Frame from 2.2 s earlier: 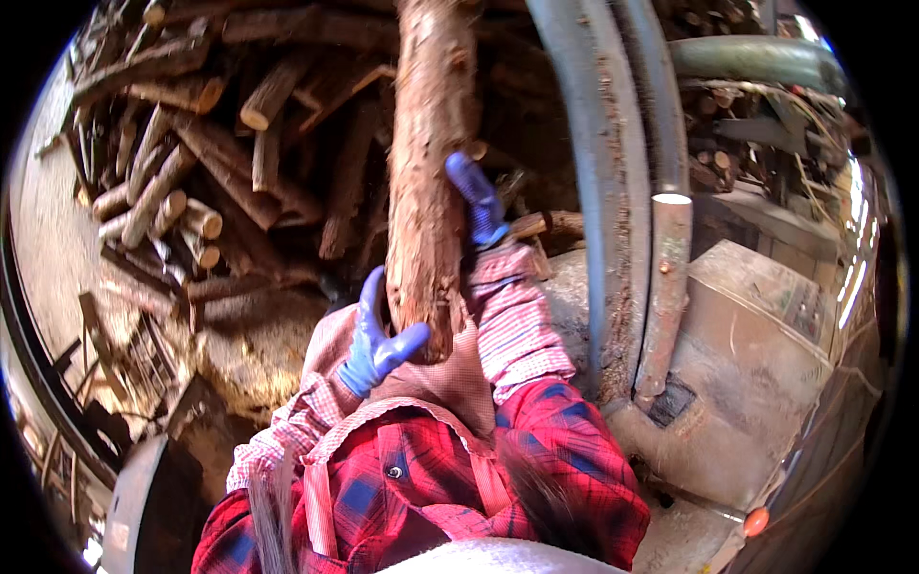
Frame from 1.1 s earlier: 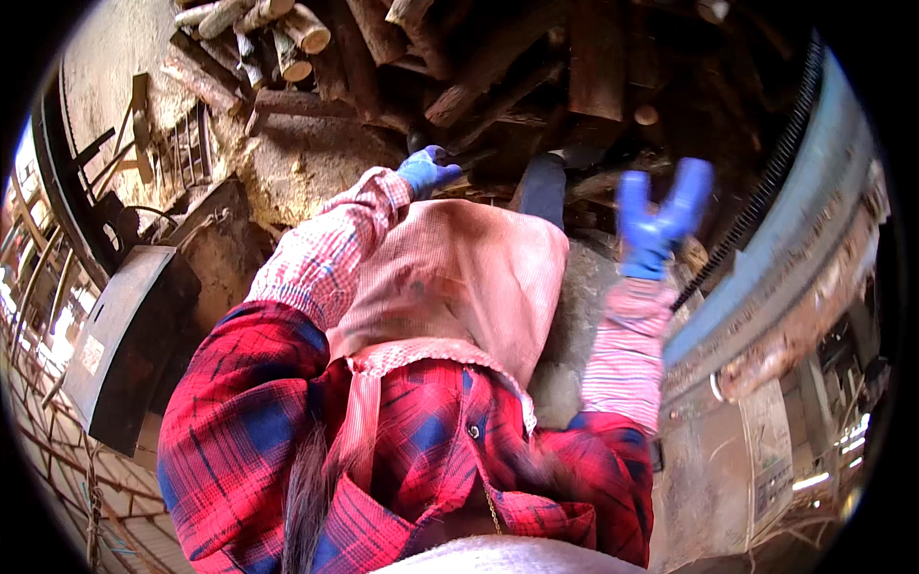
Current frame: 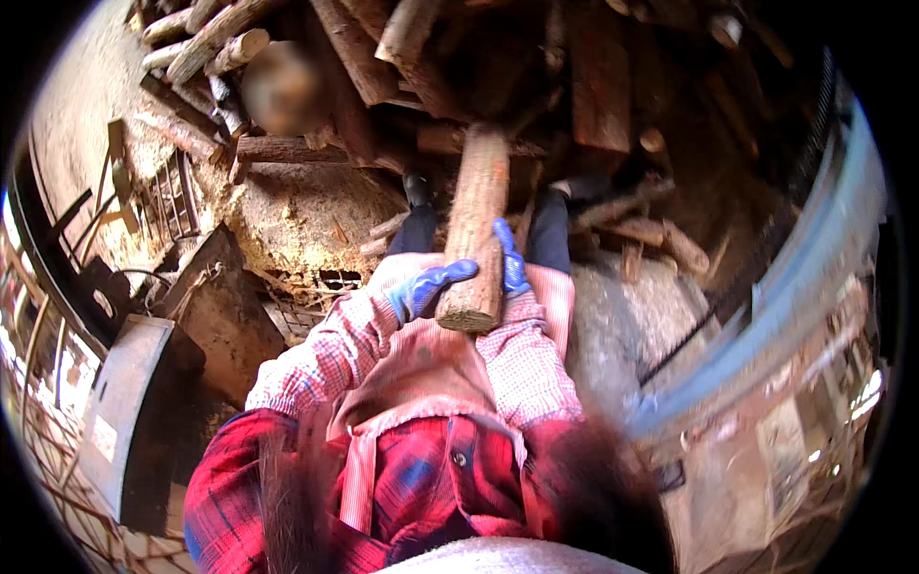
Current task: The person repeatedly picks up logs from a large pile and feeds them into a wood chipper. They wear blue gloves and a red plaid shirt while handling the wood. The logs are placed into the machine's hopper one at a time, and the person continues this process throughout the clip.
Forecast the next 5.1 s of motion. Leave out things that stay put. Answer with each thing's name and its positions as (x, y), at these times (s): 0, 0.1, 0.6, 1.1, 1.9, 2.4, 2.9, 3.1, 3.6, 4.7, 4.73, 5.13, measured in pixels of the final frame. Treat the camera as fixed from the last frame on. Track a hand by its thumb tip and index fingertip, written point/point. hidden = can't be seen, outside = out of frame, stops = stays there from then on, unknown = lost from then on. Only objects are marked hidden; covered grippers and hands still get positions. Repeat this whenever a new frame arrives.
straight brown log: (477, 227) (479, 261) (863, 293) (870, 209) (863, 287) (863, 287) (863, 287) (863, 287) hidden hidden hidden hidden
tan-brown log: (409, 26) (409, 26) (409, 26) (409, 26) outside outside (427, 237) (565, 332) hidden hidden hidden hidden
long knotty log: outside outside outside outside outside outside outside outside outside outside outside (528, 2)
left hand: (480, 264)/(491, 266) (478, 304)/(489, 291) (667, 296)/(655, 219) (604, 219)/(570, 168) (435, 4)/outside outside (376, 243)/(398, 223) (455, 387)/(446, 289) (808, 409)/(874, 314) outside outside outside
right hand: (503, 220)/(459, 222) (497, 247)/(453, 249) (863, 302)/(877, 276) (840, 241)/(868, 244) (796, 206)/(837, 198) (798, 210)/(838, 197) (686, 186)/(736, 165) (525, 255)/(484, 206) unknown

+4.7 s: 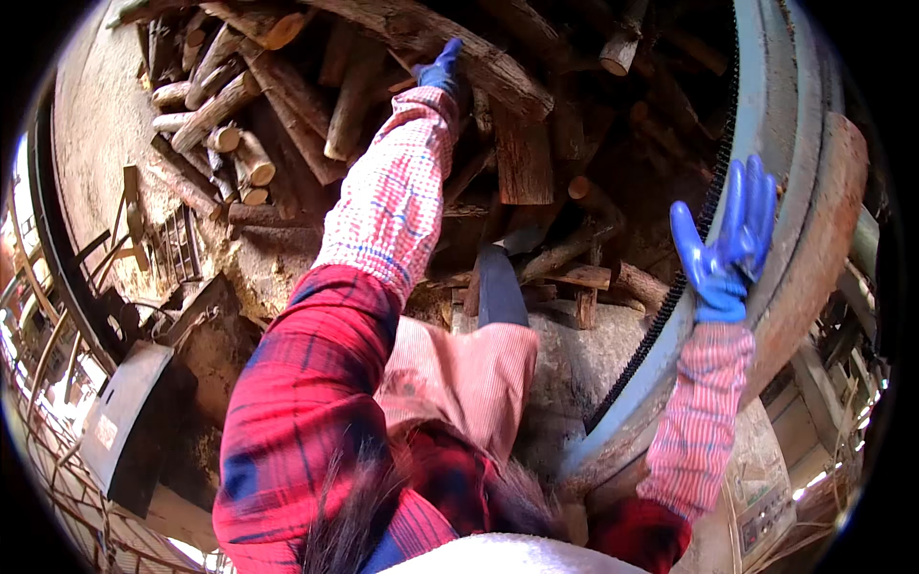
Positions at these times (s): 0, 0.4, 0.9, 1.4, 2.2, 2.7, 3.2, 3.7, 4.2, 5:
long knotty log: (438, 39) (427, 85) (366, 263) (441, 288) (826, 177) (824, 219) (824, 219) (824, 219) (824, 219) hidden
curved brown log: (528, 29) (528, 29) (528, 29) (528, 29) (528, 29) (528, 29) outside (318, 266) (295, 323) hidden
left hand: (450, 41)/(430, 60) (429, 79)/(430, 75) (335, 250)/(370, 241) (396, 254)/(466, 228) (365, 191)/(355, 177) (457, 57)/(447, 70) outside (378, 244)/(389, 189) (303, 247)/(301, 212) (558, 242)/(536, 155)
right hand: (690, 200)/(737, 158) (694, 201)/(735, 156) (390, 326)/(410, 279) (440, 413)/(474, 326) (780, 252)/(828, 250) (697, 107)/(734, 59) (709, 121)/(733, 70) (605, 124)/(617, 80) (346, 351)/(351, 282) (802, 166)/(844, 162)

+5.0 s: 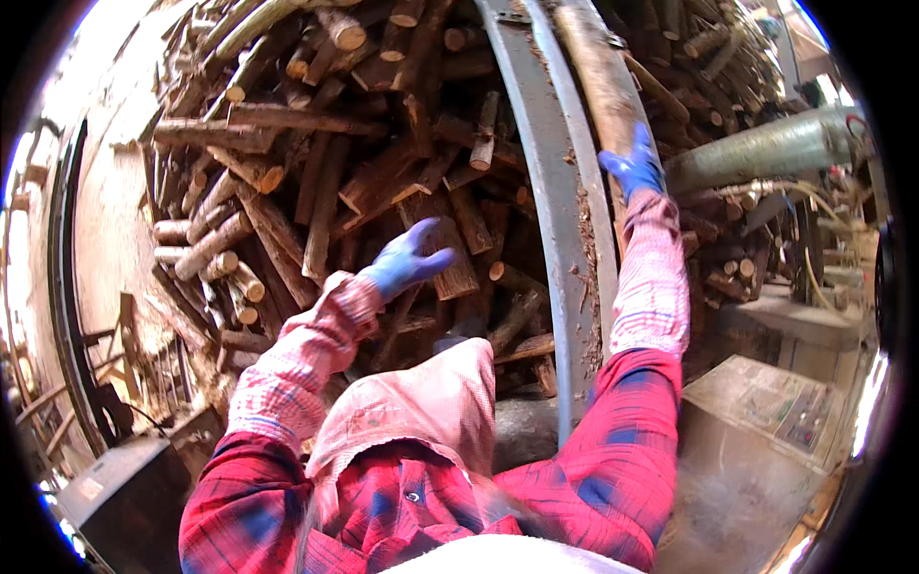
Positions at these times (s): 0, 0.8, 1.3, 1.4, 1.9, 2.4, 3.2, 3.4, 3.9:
curved brown log: (603, 79) (638, 198) (638, 198) (638, 198) (638, 198) (638, 198) (638, 198) (638, 198) hidden
yellowish-brown log: (324, 208) (324, 210) (313, 232) (309, 252) (349, 296) (706, 252) (663, 268) (688, 199) (642, 211)
left hand: (447, 257)/(428, 221) (327, 268)/(305, 260) (316, 271)/(331, 267) (319, 316)/(331, 311) (349, 404)/(358, 385) (573, 418)/(603, 304) (544, 359)/(553, 294) (473, 336)/(465, 303) (393, 351)/(387, 338)
right hand: (604, 143)/(640, 115) (571, 235)/(597, 198) (566, 233)/(592, 202) (532, 237)/(570, 208) (348, 339)/(352, 315) (609, 406)/(727, 341) (664, 281)/(694, 256) (741, 174)/(733, 154) (623, 229)/(663, 202)

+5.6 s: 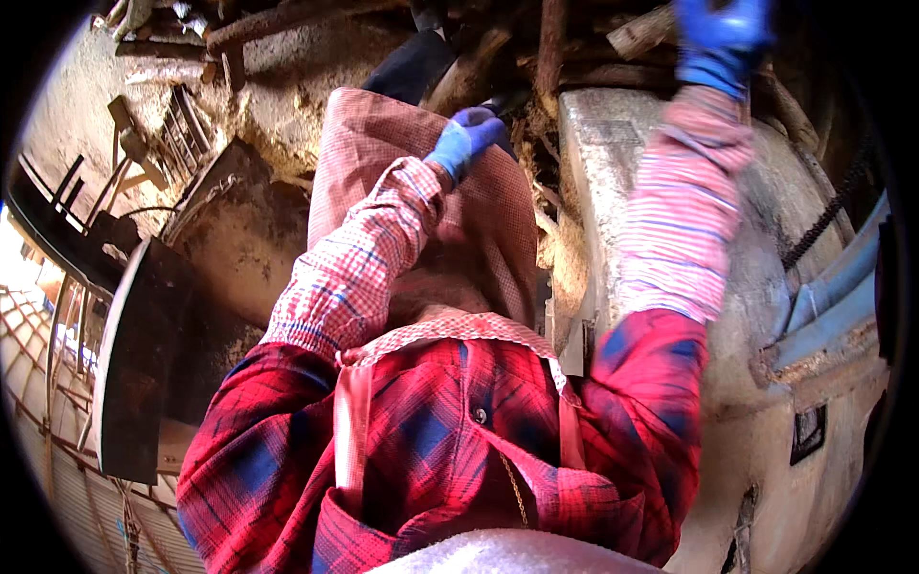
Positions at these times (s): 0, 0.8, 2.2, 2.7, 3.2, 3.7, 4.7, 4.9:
slender reddish log: hidden (572, 41) (479, 58) hidden hidden hidden hidden hidden
slender tan log: hidden (472, 75) (388, 21) outside hidden hidden hidden hidden
slender grey-brown log: hidden (459, 51) (312, 13) hidden hidden hidden hidden hidden
left hand: (499, 121)/(493, 114) (443, 80)/(429, 66) (276, 43)/(306, 15) unknown

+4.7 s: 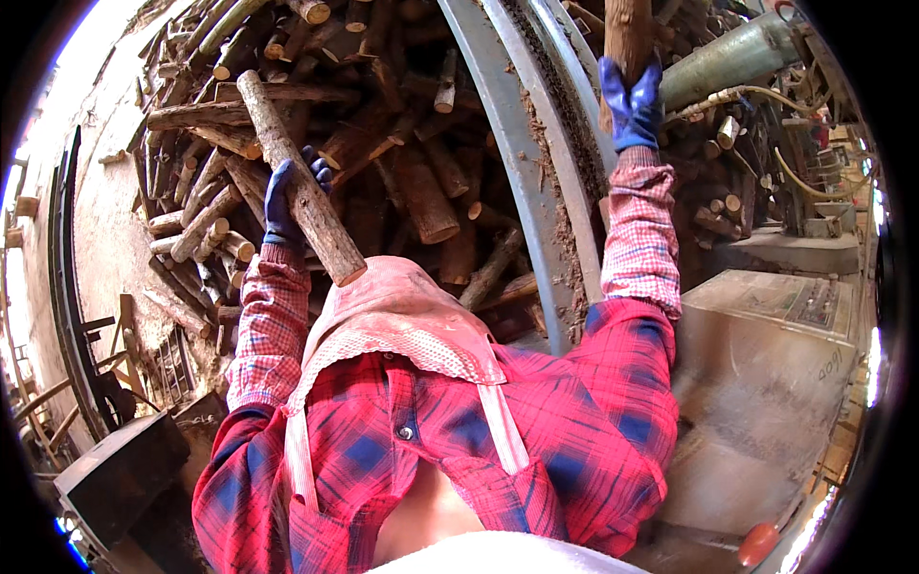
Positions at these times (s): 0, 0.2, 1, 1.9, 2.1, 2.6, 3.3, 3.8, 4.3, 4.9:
slender tan log: (627, 36) (564, 78) (595, 125) (620, 187) hidden hidden hidden hidden hidden hidden
slender grey-brown log: (299, 179) (306, 172) (579, 124) (550, 19) outside (542, 34) hidden hidden hidden hidden
thin reddish stick: hidden hidden hidden hidden hidden hidden hidden hidden (364, 314) (315, 303)
thin pale-barked log: hidden hidden hidden hidden hidden hidden (317, 346) (354, 358) (338, 365) (265, 304)
left hand: (285, 162)/(311, 148) (297, 158)/(325, 146) (541, 165)/(534, 149) (536, 53)/(508, 12) (458, 104)/(446, 81) (324, 320)/(317, 316) (295, 360)/(298, 361) (350, 350)/(349, 359) (323, 356)/(335, 357) (256, 289)/(277, 290)
right hand: (597, 81)/(634, 65) (582, 146)/(617, 125) (595, 212)/(628, 193) (540, 57)/(552, 38) outside (564, 91)/(590, 79) (391, 336)/(409, 323) (396, 302)/(405, 303) (372, 318)/(376, 326) (351, 325)/(357, 323)

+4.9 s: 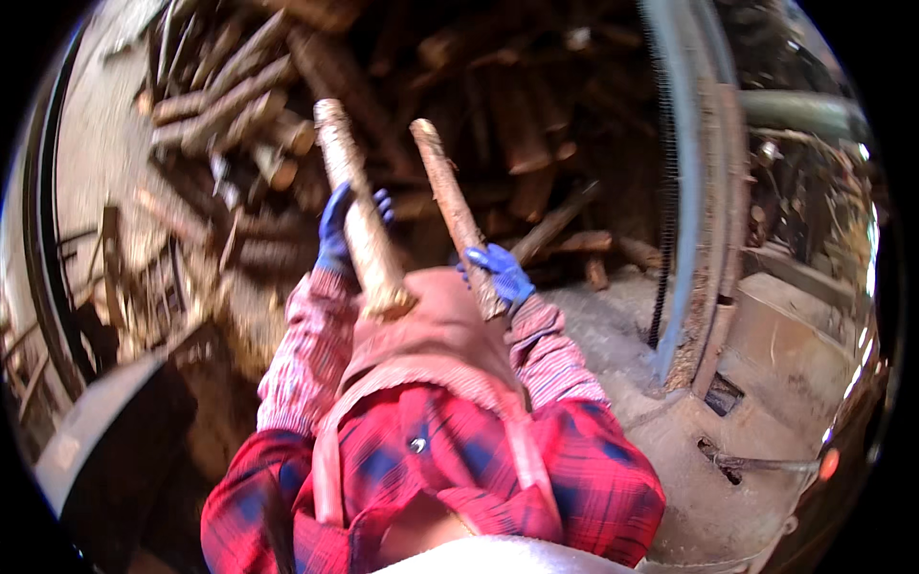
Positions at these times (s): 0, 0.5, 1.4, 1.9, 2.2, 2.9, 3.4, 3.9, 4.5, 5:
thin reddish stick: (457, 215) (759, 46) (775, 120) (775, 120) (775, 120) hidden hidden hidden hidden hidden
thin pale-barked log: (359, 208) (598, 61) (727, 81) (730, 117) (723, 79) outside (707, 34) hidden hidden hidden
thin pinkish log: hidden hidden hidden hidden hidden hidden hidden (395, 231) (433, 215) (438, 200)
left hand: (347, 184)/(375, 191) (601, 85)/(581, 80) (693, 91)/(688, 57) (659, 92)/(693, 73) (687, 14)/(744, 22) (452, 176)/(426, 156) (445, 196)/(427, 190) (394, 232)/(386, 230) (405, 211)/(410, 217) (447, 219)/(455, 224)
right hand: (474, 250)/(469, 248) (743, 69)/(751, 70) (689, 148)/(695, 136) (738, 171)/(775, 149) (695, 151)/(706, 119) (693, 32)/(708, 32) (637, 55)/(655, 46) (436, 249)/(445, 248) (456, 229)/(458, 230) (452, 269)/(453, 263)

